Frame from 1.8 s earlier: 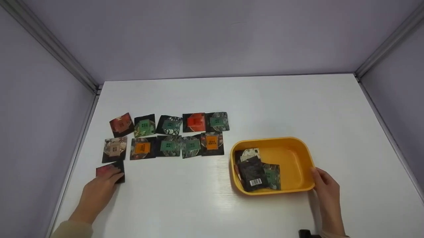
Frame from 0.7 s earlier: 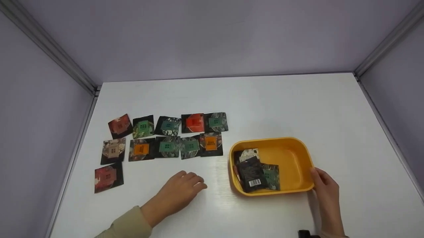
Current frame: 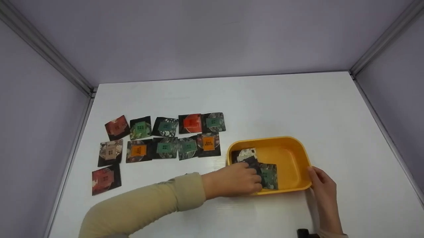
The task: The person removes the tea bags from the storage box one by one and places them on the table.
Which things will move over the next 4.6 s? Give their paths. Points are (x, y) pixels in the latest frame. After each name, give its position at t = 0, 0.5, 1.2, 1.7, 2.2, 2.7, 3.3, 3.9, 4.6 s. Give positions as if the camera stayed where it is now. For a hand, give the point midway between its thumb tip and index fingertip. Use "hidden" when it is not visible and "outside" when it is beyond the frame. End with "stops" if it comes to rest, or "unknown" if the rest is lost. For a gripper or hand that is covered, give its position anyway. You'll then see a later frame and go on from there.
black tea bag with orange label: (251, 169) (251, 181) (250, 179) (247, 178) (228, 173) (183, 179) (144, 175) (135, 173) (136, 176)
left hand: (256, 187) (260, 177) (261, 168) (256, 174) (226, 169) (180, 179) (143, 176) (133, 174) (142, 177)

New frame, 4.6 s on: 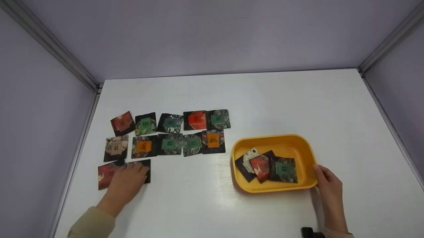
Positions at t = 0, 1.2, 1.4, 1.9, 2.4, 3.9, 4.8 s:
green tea bag: (284, 169) (284, 169) (284, 169) (284, 169) (289, 177) (289, 170) (245, 156)
left hand: (147, 173) (234, 174) (250, 161) (282, 151) (293, 165) (297, 164) (248, 165)

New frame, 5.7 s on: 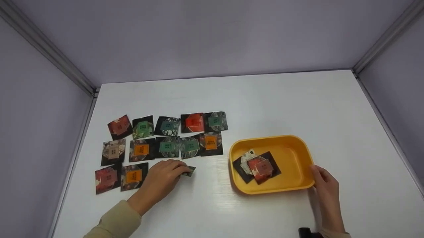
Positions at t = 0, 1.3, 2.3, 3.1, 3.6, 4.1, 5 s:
green tea bag: (185, 171) (166, 168) stops
red and black tea bag: (263, 167) (263, 167) (263, 167) (268, 168) (268, 171) (269, 166) (241, 161)
left hand: (188, 171) (176, 174) (247, 169) (264, 167) (265, 171) (264, 168) (238, 159)

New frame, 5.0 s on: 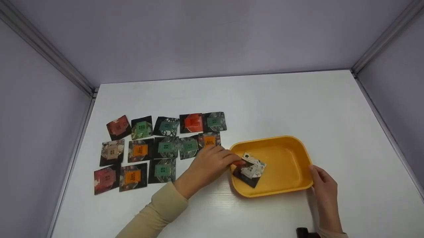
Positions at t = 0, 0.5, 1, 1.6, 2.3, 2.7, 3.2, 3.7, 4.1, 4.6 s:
red and black tea bag: (238, 162) (193, 158) (188, 165) stops
white and black tea bag: (250, 170) (250, 170) (250, 170) (250, 170) (250, 170) (251, 179) (247, 164) (245, 161) (243, 159) (239, 155)
left hand: (237, 159) (193, 157) (189, 165) (191, 171) (241, 167) (260, 173) (260, 170) (261, 171) (261, 164) (238, 153)

